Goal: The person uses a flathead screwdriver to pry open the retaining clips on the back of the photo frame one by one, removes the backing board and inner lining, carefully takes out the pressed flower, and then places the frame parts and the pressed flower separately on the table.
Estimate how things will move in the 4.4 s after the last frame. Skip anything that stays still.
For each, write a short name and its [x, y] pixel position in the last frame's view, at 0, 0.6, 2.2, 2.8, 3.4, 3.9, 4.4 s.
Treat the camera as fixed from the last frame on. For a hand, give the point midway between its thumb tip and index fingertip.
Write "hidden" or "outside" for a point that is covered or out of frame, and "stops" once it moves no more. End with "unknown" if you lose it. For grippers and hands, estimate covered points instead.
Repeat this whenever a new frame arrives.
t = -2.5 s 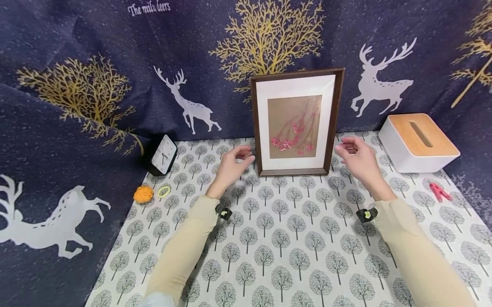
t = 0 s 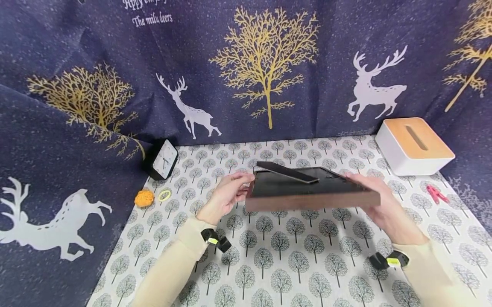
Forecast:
brown wooden photo frame: [307, 189] [295, 212] [293, 216] [292, 213] stops
yellow-handled flathead screwdriver: hidden [420, 243] [397, 227] [318, 211] [278, 215] [275, 214] [274, 195]
left hand: [253, 178] [255, 203] [254, 201] [254, 199] [253, 207] stops
right hand: [344, 177] [332, 209] [394, 230] [321, 216] [280, 221] [274, 221] [276, 202]

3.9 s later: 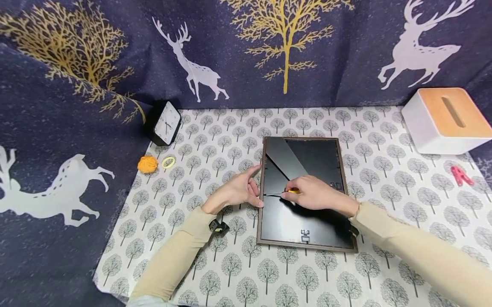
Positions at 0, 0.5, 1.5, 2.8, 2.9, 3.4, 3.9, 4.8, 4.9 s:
yellow-handled flathead screwdriver: [291, 194] [291, 174] [290, 190] [290, 191] [291, 191] [289, 191] [289, 169] stops
right hand: [286, 199] [290, 180] [285, 200] [283, 199] [283, 199] [282, 198] [290, 173] stops

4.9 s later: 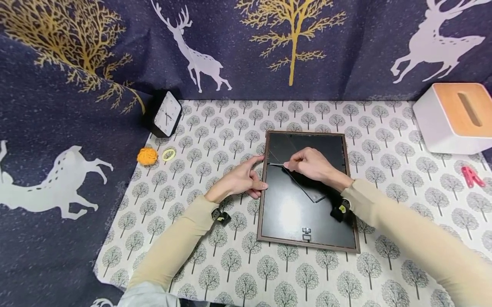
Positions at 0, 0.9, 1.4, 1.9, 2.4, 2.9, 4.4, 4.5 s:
brown wooden photo frame: [307, 188] [307, 189] [307, 189] [307, 188] [307, 189] [309, 188] [324, 217] [324, 217]
yellow-handled flathead screwdriver: [291, 165] [291, 164] [291, 165] [290, 165] [290, 164] [316, 166] [292, 190] [291, 189]
left hand: [265, 172] [265, 172] [265, 172] [265, 172] [266, 168] [269, 138] [260, 180] [262, 180]
right hand: [292, 170] [289, 169] [288, 169] [285, 169] [287, 167] [313, 170] [288, 194] [288, 194]

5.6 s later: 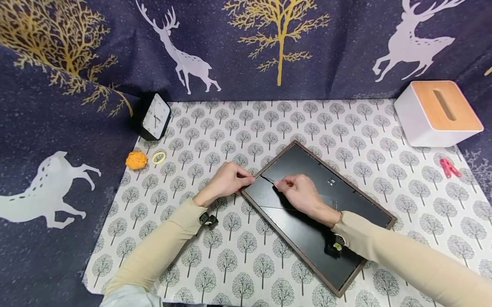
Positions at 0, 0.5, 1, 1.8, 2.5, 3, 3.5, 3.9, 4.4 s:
brown wooden photo frame: [316, 212] [315, 211] [316, 210] [308, 201] [306, 205] [313, 188] [312, 182] stops
yellow-handled flathead screwdriver: [281, 186] [279, 185] [301, 182] [318, 184] [318, 183] [311, 185] [295, 186] stops
left hand: [254, 181] [253, 182] [274, 160] [247, 173] [261, 163] [256, 184] [264, 194] stops
right hand: [276, 190] [275, 188] [298, 190] [312, 188] [312, 189] [305, 189] [290, 190] stops

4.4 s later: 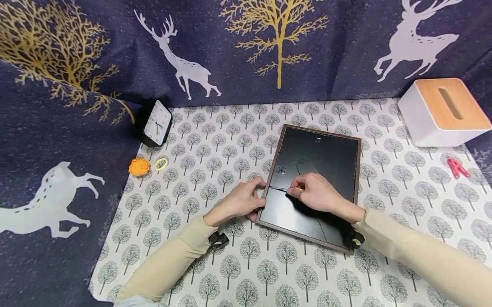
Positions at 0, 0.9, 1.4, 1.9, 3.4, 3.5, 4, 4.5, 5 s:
yellow-handled flathead screwdriver: [294, 190] [293, 190] [292, 190] [291, 189] [294, 169] stops
left hand: [266, 197] [266, 198] [266, 199] [266, 198] [270, 181] stops
right hand: [290, 194] [289, 193] [288, 192] [286, 192] [292, 172] stops

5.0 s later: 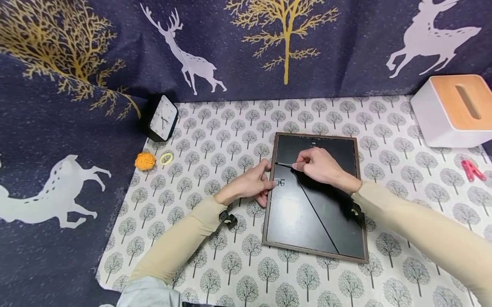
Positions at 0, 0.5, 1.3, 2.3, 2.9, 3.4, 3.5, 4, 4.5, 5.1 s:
yellow-handled flathead screwdriver: [298, 166] [297, 166] [298, 166] [297, 165] [298, 165] [320, 173] [321, 180] [324, 189] [317, 188] [298, 191]
right hand: [295, 168] [295, 168] [295, 168] [295, 168] [295, 167] [317, 178] [318, 183] [318, 194] [312, 194] [291, 195]

